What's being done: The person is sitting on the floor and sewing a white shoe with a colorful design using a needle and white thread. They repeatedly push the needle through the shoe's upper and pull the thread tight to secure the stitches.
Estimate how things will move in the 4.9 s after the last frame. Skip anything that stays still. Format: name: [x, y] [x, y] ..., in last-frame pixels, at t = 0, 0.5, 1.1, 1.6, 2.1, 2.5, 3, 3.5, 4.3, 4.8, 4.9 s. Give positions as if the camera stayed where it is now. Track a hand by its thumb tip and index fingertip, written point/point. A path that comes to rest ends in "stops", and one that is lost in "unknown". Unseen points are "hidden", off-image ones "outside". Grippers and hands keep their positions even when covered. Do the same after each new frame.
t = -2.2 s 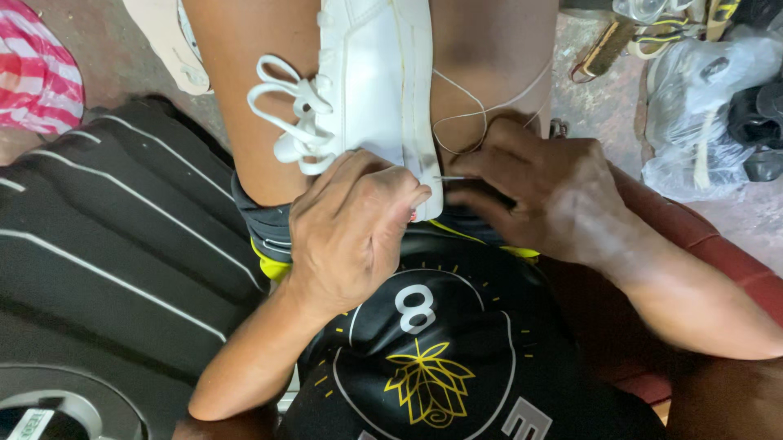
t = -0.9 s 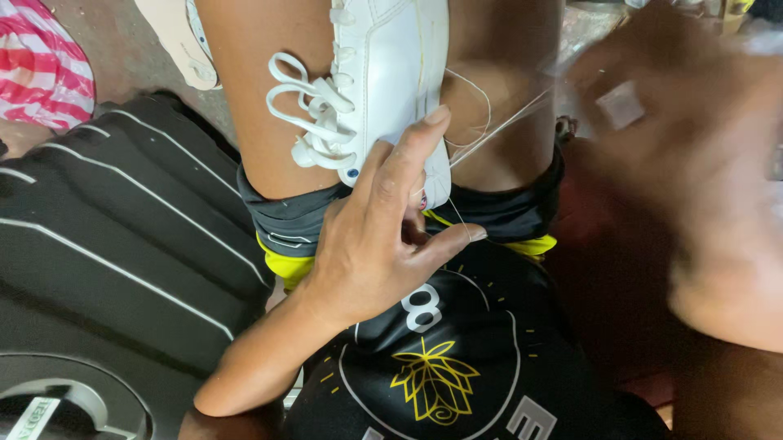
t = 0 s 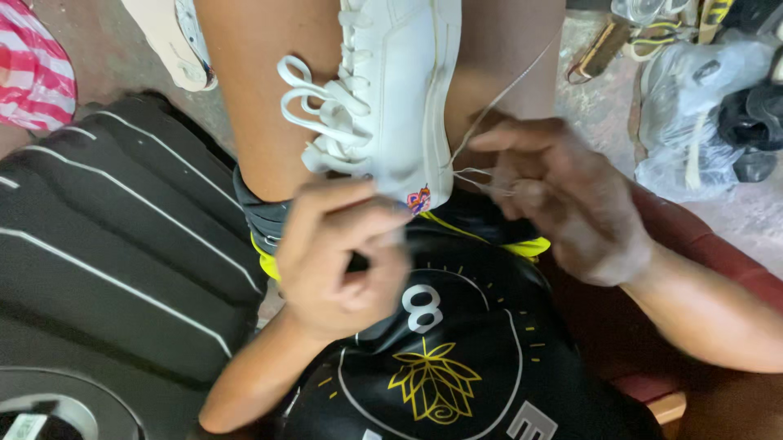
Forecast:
white sneaker: [401, 95] [414, 107] [395, 107] [416, 96] [400, 104] [401, 104] [395, 100] [394, 89] [376, 109] [375, 117] [376, 117]
sewing awl needle: [499, 189] [508, 184] [470, 195] [486, 178] [483, 185] [501, 166] [527, 138] hidden hidden [425, 192] [427, 189]
white thread: [487, 112] [495, 165] [488, 115] [505, 126] [504, 113] [525, 87] [477, 170] [503, 98] [490, 124] stops
left hand: [389, 214]/[394, 192] [413, 212]/[409, 199] [244, 220]/[229, 251] [323, 118]/[281, 132] [389, 208]/[387, 192] [378, 196]/[374, 198] [387, 198]/[390, 176] [392, 205]/[392, 185] [388, 195]/[388, 177] stops
right hand: [519, 187]/[490, 143] [447, 241]/[469, 141] [407, 226]/[430, 159] [428, 213]/[454, 138] [442, 224]/[457, 127] [458, 218]/[473, 125] [494, 166]/[490, 185] [429, 157]/[448, 176] [547, 121]/[528, 113] [471, 206]/[443, 184] [471, 206]/[443, 181]

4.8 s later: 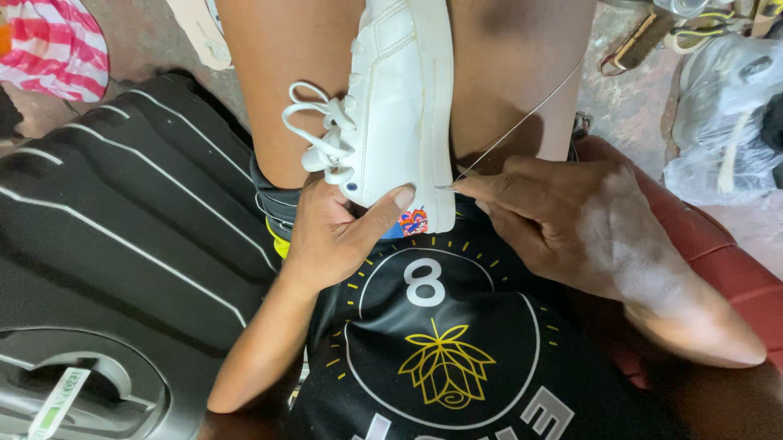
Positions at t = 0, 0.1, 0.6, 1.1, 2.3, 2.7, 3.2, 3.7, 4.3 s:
white sneaker: [399, 110] [400, 111] [412, 106] [416, 99] [429, 103] [414, 104] [406, 106] [415, 103] [423, 91]
sewing awl needle: [445, 187] [447, 185] [453, 179] [442, 170] [490, 157] [447, 165] [446, 170] [477, 166] [511, 161]
white thread: [514, 126] [514, 126] [514, 126] [514, 126] [336, 226] [273, 195] [529, 106] [524, 111] [494, 140]
left hand: [408, 194]/[409, 173] [408, 194]/[409, 172] [420, 192]/[413, 164] [414, 181]/[411, 159] [334, 222]/[329, 224] [367, 181]/[378, 178] [392, 190]/[402, 161] [393, 191]/[406, 156] [406, 192]/[401, 183]
right hand: [491, 203]/[464, 180] [492, 204]/[464, 177] [498, 230]/[466, 188] [468, 191]/[480, 190] [475, 163]/[480, 151] [450, 169]/[472, 167] [451, 177]/[473, 174] [456, 181]/[478, 180] [505, 182]/[564, 172]

